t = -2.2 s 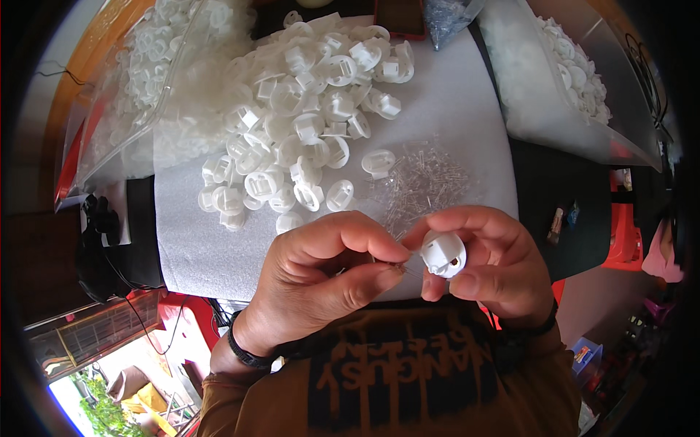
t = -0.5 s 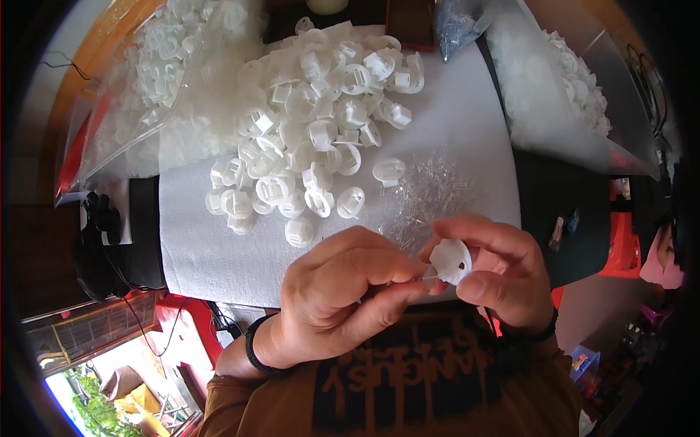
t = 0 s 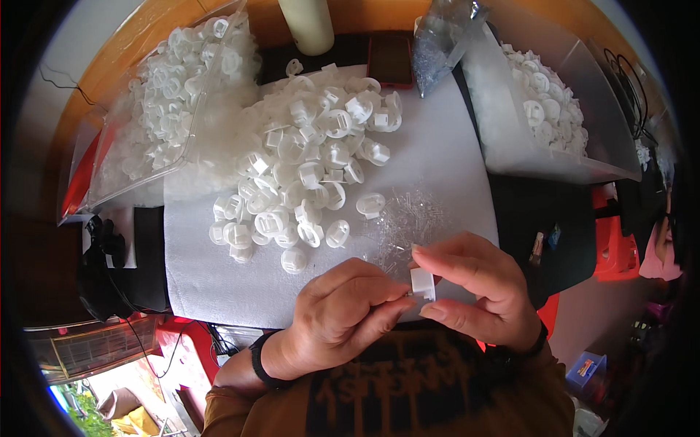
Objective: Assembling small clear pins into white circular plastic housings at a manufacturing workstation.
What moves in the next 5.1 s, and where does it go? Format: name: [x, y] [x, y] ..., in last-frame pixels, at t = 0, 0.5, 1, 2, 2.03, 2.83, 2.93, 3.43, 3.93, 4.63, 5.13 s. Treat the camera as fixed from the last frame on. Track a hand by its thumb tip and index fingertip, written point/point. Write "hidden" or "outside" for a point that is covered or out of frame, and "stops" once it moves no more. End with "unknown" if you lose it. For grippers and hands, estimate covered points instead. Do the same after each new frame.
white round plastic housing: [423, 284] [424, 288] [461, 268] hidden hidden hidden hidden hidden hidden hidden hidden
small clear pin: [410, 294] [407, 299] [444, 280] hidden hidden hidden hidden hidden hidden hidden hidden
white round plastic housing: [371, 204] [371, 204] [371, 204] [373, 197] [379, 196] [507, 256] [507, 258] [515, 259] [506, 272] [451, 307] [447, 317]
small clear pin: hidden hidden hidden hidden hidden hidden hidden hidden [456, 281] [426, 327] [427, 334]
left hand: [402, 307]/[403, 285] [392, 309]/[403, 289] [364, 313]/[367, 287] [347, 319]/[355, 304] [350, 319]/[359, 303] [437, 255]/[451, 232] [435, 250]/[450, 231] [451, 244]/[456, 237] [445, 293]/[449, 280] [408, 337]/[412, 321] [406, 341]/[407, 330]
right hand: [427, 313]/[419, 252] [422, 319]/[414, 258] [455, 303]/[461, 230] [389, 214]/[388, 205] [397, 212]/[396, 204] [516, 258]/[511, 253] [516, 261]/[511, 256] [522, 265]/[516, 258] [515, 273]/[500, 244] [464, 314]/[439, 275] [470, 316]/[424, 291]

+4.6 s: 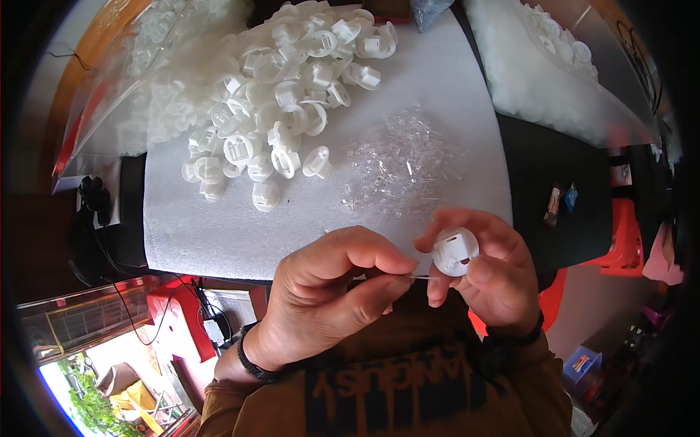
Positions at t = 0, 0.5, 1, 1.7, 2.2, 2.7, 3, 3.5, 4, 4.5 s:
white round plastic housing: [455, 251] [448, 264] [454, 264] [456, 264] [450, 262] [452, 257] [451, 256] [444, 257] [439, 258] [463, 244]
small clear pin: [422, 276] [423, 286] [432, 279] [432, 277] [432, 276] [434, 274] [433, 274] [439, 269] [445, 264] [451, 258]
left hand: [397, 290]/[404, 266] [394, 294]/[395, 278] [408, 285]/[417, 274] unknown
right hand: [473, 263]/[440, 210] [482, 263]/[421, 230] [487, 257]/[420, 242] [463, 288]/[442, 230] [460, 288]/[441, 228] [465, 277]/[442, 224] [466, 278]/[443, 222] [451, 283]/[437, 222] [442, 288]/[429, 228] [487, 242]/[436, 222]

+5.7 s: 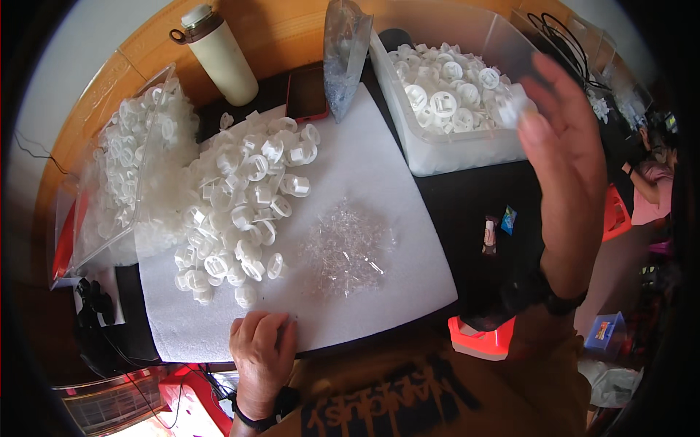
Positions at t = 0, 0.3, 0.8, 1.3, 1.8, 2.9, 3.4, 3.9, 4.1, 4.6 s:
clear plastic bin of white housings: [457, 93] [457, 93] [457, 93] [460, 91] [467, 86] [464, 108] stops
left hand: [287, 324]/[283, 318] [294, 320]/[287, 313] [287, 326]/[283, 321] [278, 317]/[277, 318] [275, 317]/[275, 319] [232, 404]/[216, 397] unknown
right hand: [539, 134]/[534, 78] [383, 266]/[378, 187] [504, 112]/[495, 80] [456, 127]/[419, 79] [495, 95]/[488, 73] outside/[271, 417] [420, 294]/[415, 288] [415, 275]/[408, 269] [402, 281]/[396, 276] [404, 292]/[398, 290]

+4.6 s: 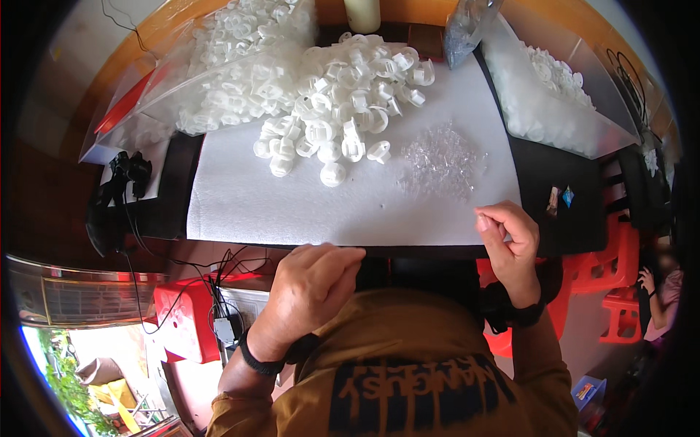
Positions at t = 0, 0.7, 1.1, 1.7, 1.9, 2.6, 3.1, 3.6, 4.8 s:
white round plastic housing: [380, 152] [380, 152] [372, 161] [455, 241] [465, 236] [529, 204] [512, 205] [474, 210] [455, 220]
small clear pin: hidden hidden hidden hidden hidden hidden [467, 181] [422, 202] [441, 211]
left hand: [352, 269]/[361, 258] [360, 238]/[365, 228] [374, 173]/[372, 155] [439, 243]/[444, 221] [454, 242]/[454, 220] [468, 175]/[475, 170] [449, 185]/[464, 175] [411, 193]/[409, 184] [439, 214]/[429, 213]
right hand: [481, 218]/[479, 211] [481, 220]/[480, 212] [464, 247]/[465, 231] [477, 229]/[466, 191] [485, 238]/[475, 202] [546, 202]/[536, 186] [533, 197]/[512, 171] [495, 204]/[468, 173] [472, 233]/[453, 187]

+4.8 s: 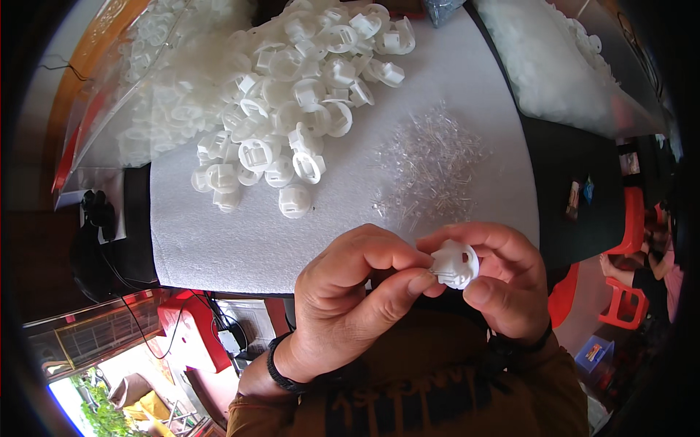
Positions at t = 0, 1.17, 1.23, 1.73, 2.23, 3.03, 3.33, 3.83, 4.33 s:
white round plastic housing: [455, 264] [452, 264] [452, 264] [458, 268] [447, 276] [492, 289] hidden hidden hidden
small clear pin: [434, 272] [431, 272] [430, 273] [434, 280] [427, 292] [471, 296] hidden hidden hidden
white round plastic housing: [294, 201] [294, 201] [294, 201] [294, 201] [294, 201] [294, 201] [294, 201] [309, 217] [469, 307]
left hand: [431, 284]/[417, 269] [425, 283]/[413, 270] [424, 284]/[412, 270] [422, 291]/[411, 279] [426, 304]/[420, 284] [379, 325]/[378, 312] [304, 279]/[294, 265] [310, 237]/[296, 220] [448, 334]/[451, 301]
right hand: [476, 297]/[453, 229] [467, 300]/[455, 232] [465, 300]/[455, 232] [454, 292]/[456, 256] [445, 302]/[445, 259] [492, 307]/[513, 262] unknown

